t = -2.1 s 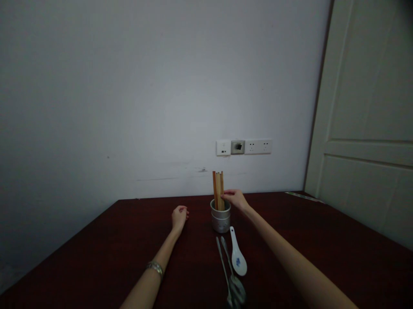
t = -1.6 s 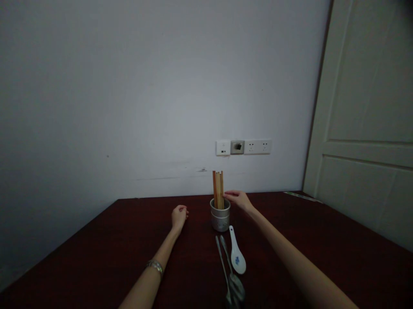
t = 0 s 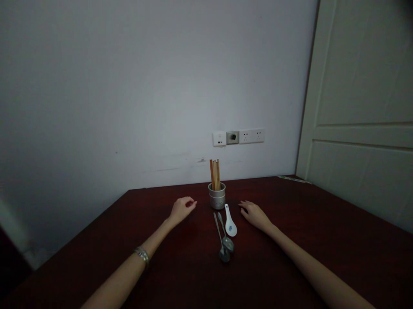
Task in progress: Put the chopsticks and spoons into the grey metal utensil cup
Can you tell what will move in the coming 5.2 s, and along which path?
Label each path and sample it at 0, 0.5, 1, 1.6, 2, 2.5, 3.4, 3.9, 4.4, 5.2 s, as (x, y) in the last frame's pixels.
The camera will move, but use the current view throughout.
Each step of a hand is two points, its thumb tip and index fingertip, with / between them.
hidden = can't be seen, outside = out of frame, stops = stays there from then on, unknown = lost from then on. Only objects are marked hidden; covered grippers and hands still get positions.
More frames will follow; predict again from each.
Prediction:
small metal spoon: (220, 238) (220, 238) (221, 238) (218, 237) (213, 219) (206, 176) (213, 175) (212, 175) (208, 161) (211, 176)
left hand: (195, 203)/(195, 206) (216, 232)/(217, 232) (217, 235)/(218, 235) (213, 235)/(218, 234) (210, 220)/(215, 217) (207, 180)/(209, 183) (215, 172)/(214, 174) (213, 168)/(213, 171) (208, 154)/(208, 156) (210, 170)/(211, 171)
right hand: (242, 209)/(238, 205) (242, 209)/(238, 205) (242, 209)/(238, 205) (243, 209)/(239, 205) (242, 210)/(238, 205) (234, 194)/(229, 191) (215, 189)/(213, 191) (215, 190)/(212, 191) (244, 183)/(242, 188) (248, 192)/(247, 197)

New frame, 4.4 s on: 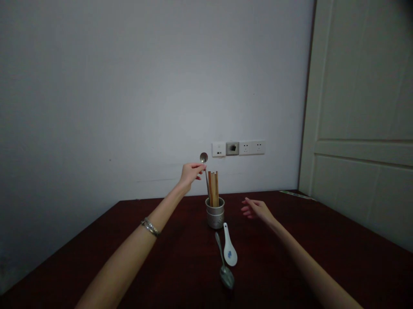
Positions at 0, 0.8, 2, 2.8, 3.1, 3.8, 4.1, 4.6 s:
small metal spoon: (206, 174) (210, 189) (210, 197) stops
left hand: (207, 166)/(206, 168) (209, 183)/(209, 184) (210, 192)/(210, 194) (210, 193)/(209, 196) (198, 185)/(199, 190) (220, 245)/(215, 252) (222, 246)/(217, 254) (223, 249)/(217, 255)
right hand: (245, 199)/(242, 204) (249, 209)/(249, 214) (249, 210)/(248, 216) (249, 211)/(248, 216) (249, 212)/(248, 216) stops

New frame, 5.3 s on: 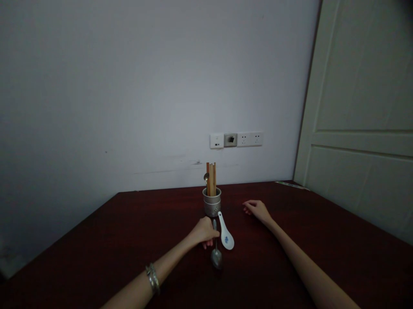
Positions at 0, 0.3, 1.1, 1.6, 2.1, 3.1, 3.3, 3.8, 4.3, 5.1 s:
large metal spoon: (216, 245) (213, 237) (222, 216) (226, 205) (229, 191) (211, 212) (215, 203) (215, 200) (217, 204) (213, 174)
left hand: (216, 236)/(214, 241) (214, 228)/(211, 234) (223, 203)/(221, 212) (227, 204)/(218, 210) (219, 208)/(217, 216) (210, 184)/(208, 187) (214, 190)/(212, 193) (216, 196)/(215, 200) (218, 199)/(217, 203) (185, 191)/(187, 197)
right hand: (244, 204)/(242, 206) (244, 203)/(242, 206) (219, 187)/(219, 184) (225, 182)/(226, 175) (238, 174)/(238, 169) (211, 226)/(206, 221) (214, 218)/(209, 213) (217, 215)/(211, 209) (220, 178)/(218, 178) (214, 153)/(213, 156)

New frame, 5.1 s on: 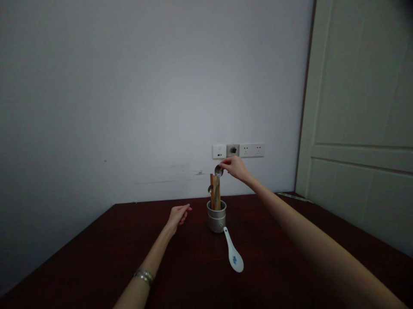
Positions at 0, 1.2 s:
large metal spoon: (217, 186) (216, 206)
right hand: (220, 165)/(219, 167) (216, 191)/(216, 194)

